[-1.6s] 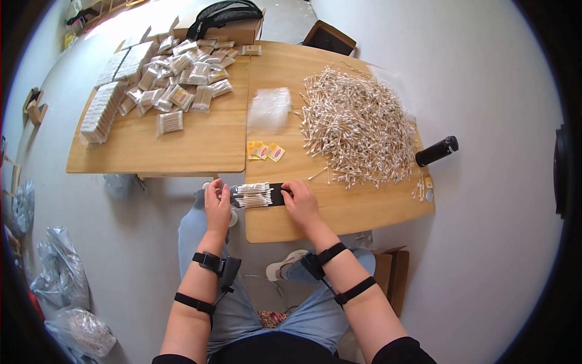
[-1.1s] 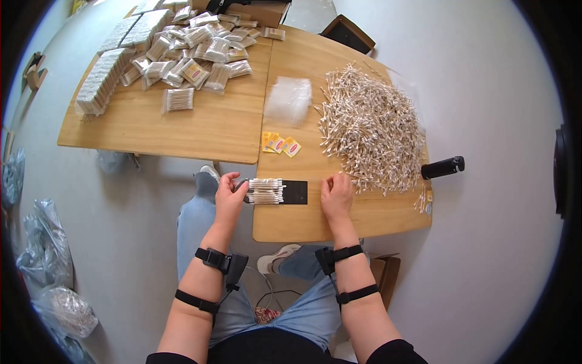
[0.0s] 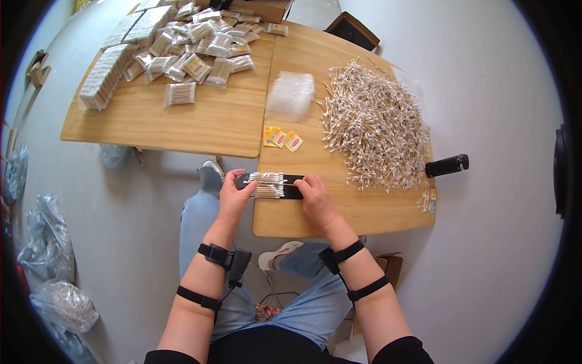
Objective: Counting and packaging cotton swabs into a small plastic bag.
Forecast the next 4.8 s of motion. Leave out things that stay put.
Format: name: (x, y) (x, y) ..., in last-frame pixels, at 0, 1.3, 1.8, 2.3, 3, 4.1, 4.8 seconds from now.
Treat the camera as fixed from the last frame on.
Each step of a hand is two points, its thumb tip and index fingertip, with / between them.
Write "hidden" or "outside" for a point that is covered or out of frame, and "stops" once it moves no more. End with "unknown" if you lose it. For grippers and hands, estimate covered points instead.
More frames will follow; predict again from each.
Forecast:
left hand: (254, 182)/(245, 172) (246, 175)/(244, 181) (245, 172)/(248, 181) (241, 172)/(246, 182) (241, 178)/(245, 185) (247, 178)/(248, 182) (246, 168)/(249, 175)
right hand: (304, 190)/(298, 185) (270, 200)/(288, 169) (268, 199)/(288, 170) (270, 200)/(288, 171) (269, 208)/(289, 181) (266, 212)/(284, 185) (270, 195)/(287, 169)

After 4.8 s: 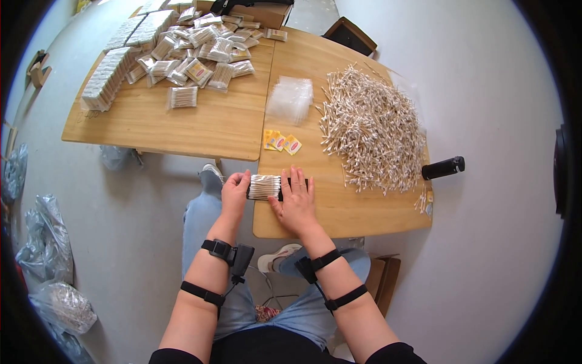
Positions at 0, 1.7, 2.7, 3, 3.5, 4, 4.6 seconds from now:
left hand: (247, 171)/(249, 177) (247, 182)/(237, 180) (253, 191)/(247, 190) (253, 187)/(247, 188) (251, 183)/(235, 176) (255, 186)/(251, 176) (255, 185)/(251, 176)
right hand: (270, 197)/(287, 172) (270, 202)/(277, 179) (275, 202)/(281, 183) (276, 202)/(281, 184) (282, 201)/(282, 188) (280, 201)/(280, 188) (274, 201)/(280, 185)

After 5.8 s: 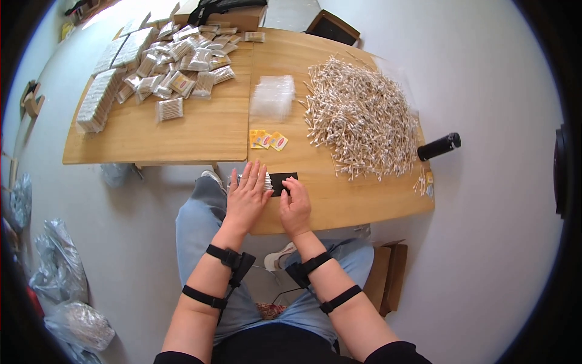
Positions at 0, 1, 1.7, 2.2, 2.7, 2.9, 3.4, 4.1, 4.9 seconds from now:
left hand: (270, 192)/(262, 168) (257, 175)/(251, 155) (227, 168)/(228, 180) (226, 168)/(231, 180) (226, 179)/(221, 177) (234, 186)/(227, 181) (245, 190)/(237, 185) (242, 187)/(234, 184) (241, 187)/(234, 184)
right hand: (283, 191)/(285, 182) (306, 185)/(310, 176) (253, 202)/(268, 175) (253, 201)/(269, 173) unknown

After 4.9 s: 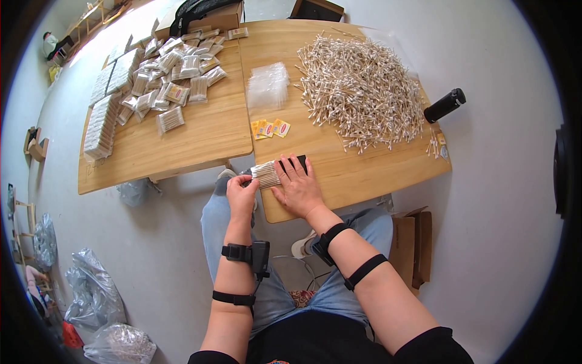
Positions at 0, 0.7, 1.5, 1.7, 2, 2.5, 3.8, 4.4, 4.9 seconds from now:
left hand: (254, 180)/(248, 178) (257, 180)/(250, 180) (244, 169)/(237, 168) (246, 172)/(241, 171) (252, 176)/(243, 172) (258, 178)/(243, 171) (247, 171)/(245, 171) (253, 175)/(245, 167) (253, 177)/(245, 167)

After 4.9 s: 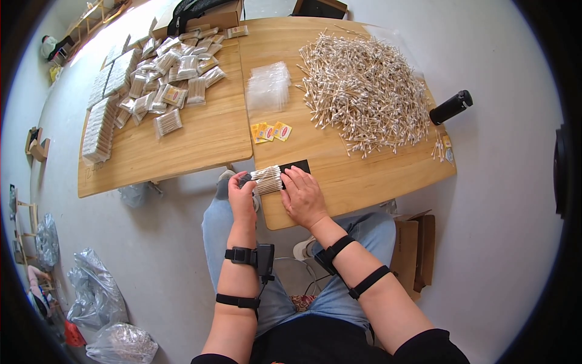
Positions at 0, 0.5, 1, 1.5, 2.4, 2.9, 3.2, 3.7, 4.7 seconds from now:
bunch of cotton swabs: (266, 179) (263, 181) (273, 178) (298, 171) (332, 156) stops
small clear plastic bag: (245, 181) (246, 183) (253, 182) (264, 178) (255, 183) stops
left hand: (253, 181)/(245, 171) (245, 171)/(249, 176) (246, 169)/(251, 176) (246, 169)/(251, 174) (292, 188)/(284, 170) (304, 190)/(295, 169) (298, 190)/(288, 170) (296, 191)/(287, 171) (307, 190)/(300, 169)
right hand: (284, 192)/(285, 174) (274, 196)/(278, 167) (280, 192)/(284, 164) (281, 201)/(281, 174) (305, 191)/(307, 166) (312, 190)/(320, 168) (311, 185)/(325, 163) (310, 190)/(318, 169) (323, 184)/(333, 163)

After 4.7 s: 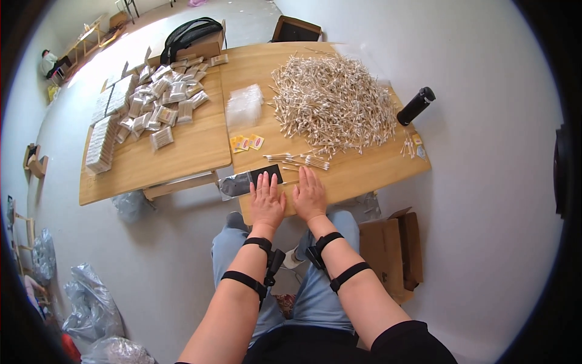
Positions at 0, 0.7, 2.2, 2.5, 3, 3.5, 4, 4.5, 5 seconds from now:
single cotton swab: hidden hidden hidden hidden (293, 169) (293, 181) stops
single cotton swab: hidden hidden hidden hidden hidden (296, 172) (295, 179) stops
single cotton swab: hidden hidden hidden hidden (295, 162) (295, 162) (297, 163) (295, 166) (295, 177)
left hand: (283, 193)/(274, 174) (287, 193)/(276, 174) (277, 197)/(269, 179) (272, 183)/(273, 176) (281, 173)/(284, 166) (283, 181)/(282, 178) (286, 179)/(282, 176) (284, 172)/(283, 170) (284, 172)/(285, 166)
right hand: (296, 186)/(303, 167) (298, 185)/(302, 179) (291, 191)/(293, 189) (294, 186)/(295, 184) (304, 173)/(305, 171) (301, 172)/(302, 171) (303, 170)/(303, 167) (304, 169)/(306, 165) (304, 177)/(306, 176)

